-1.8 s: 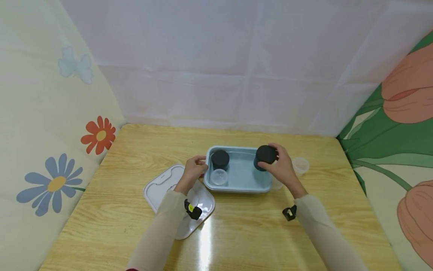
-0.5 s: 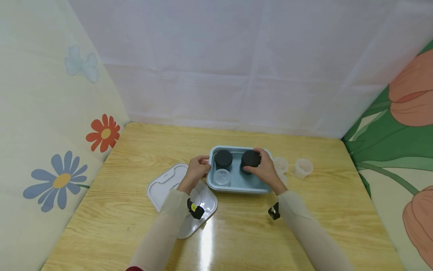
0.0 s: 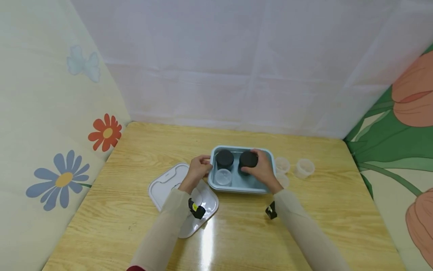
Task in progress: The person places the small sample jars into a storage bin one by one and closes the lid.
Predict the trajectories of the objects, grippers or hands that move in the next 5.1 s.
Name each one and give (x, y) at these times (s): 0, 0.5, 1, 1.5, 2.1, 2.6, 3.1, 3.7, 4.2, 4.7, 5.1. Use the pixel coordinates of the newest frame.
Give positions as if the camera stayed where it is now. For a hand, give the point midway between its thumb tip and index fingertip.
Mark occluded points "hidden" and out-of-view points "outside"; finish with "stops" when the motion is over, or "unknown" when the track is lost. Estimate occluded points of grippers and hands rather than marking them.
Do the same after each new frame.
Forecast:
right hand: (239, 159) (236, 159) (235, 159) (234, 159) (239, 159) (248, 160) (263, 163) (273, 169) (274, 173) (274, 177) (272, 178)

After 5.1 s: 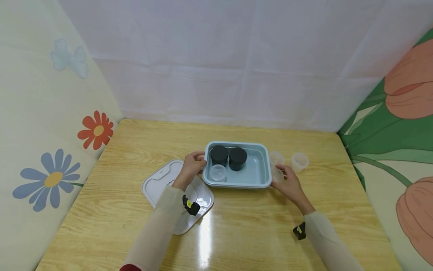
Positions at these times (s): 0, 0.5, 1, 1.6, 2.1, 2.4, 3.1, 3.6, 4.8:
small clear plastic jar: (277, 175) (277, 175) (277, 175) (280, 175) (284, 173) (287, 171) (290, 166) (287, 162) (263, 162)
right hand: (266, 173) (264, 173) (265, 174) (268, 173) (273, 171) (276, 168) (279, 162) (276, 159) (252, 160)

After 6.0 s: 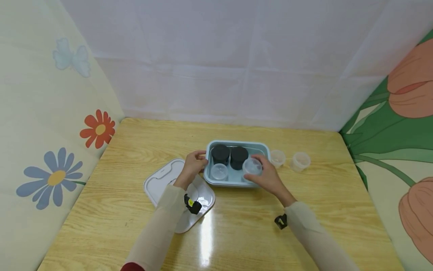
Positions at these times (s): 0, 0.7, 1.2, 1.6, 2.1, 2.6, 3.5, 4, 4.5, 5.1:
small clear plastic jar: (252, 167) (247, 169) (243, 170) (241, 170) (239, 171) stops
right hand: (241, 166) (235, 168) (231, 169) (229, 169) (227, 169) (227, 170) (232, 168) (234, 168) (240, 166) (252, 164)

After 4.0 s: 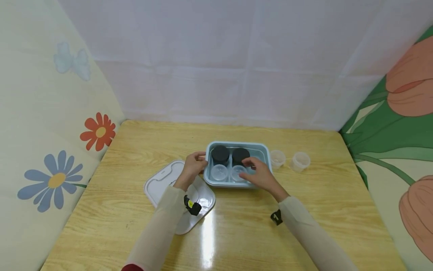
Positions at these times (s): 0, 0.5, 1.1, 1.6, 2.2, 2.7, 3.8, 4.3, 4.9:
right hand: (234, 169) (240, 167) (251, 165) (261, 165) (276, 168) (288, 165) (297, 156) (296, 156) (294, 158)

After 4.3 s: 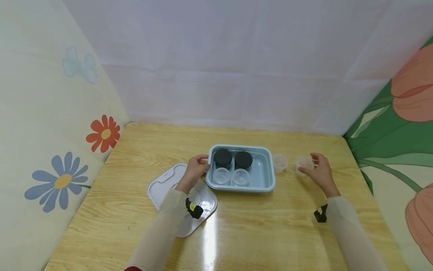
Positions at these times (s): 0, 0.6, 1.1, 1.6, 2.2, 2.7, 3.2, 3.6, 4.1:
small clear plastic jar: (304, 165) (304, 165) (306, 161) (299, 156) (285, 154) (269, 154) (262, 157) stops
right hand: (299, 160) (297, 162) (298, 158) (291, 153) (276, 151) (259, 152) (252, 155) stops

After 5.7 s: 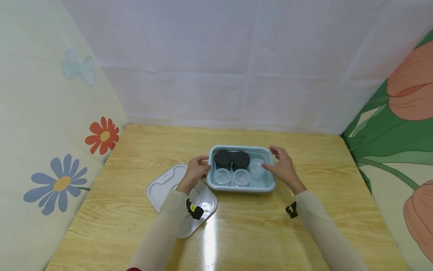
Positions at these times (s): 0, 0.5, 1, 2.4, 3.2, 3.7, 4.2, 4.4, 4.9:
small clear plastic jar: (281, 163) (281, 163) (280, 162) (286, 159) (286, 156) (278, 157) (269, 161) (266, 164) (262, 171)
right hand: (259, 155) (272, 156) (272, 159) (279, 157) (279, 154) (269, 154) (261, 159) (258, 162) (253, 169)

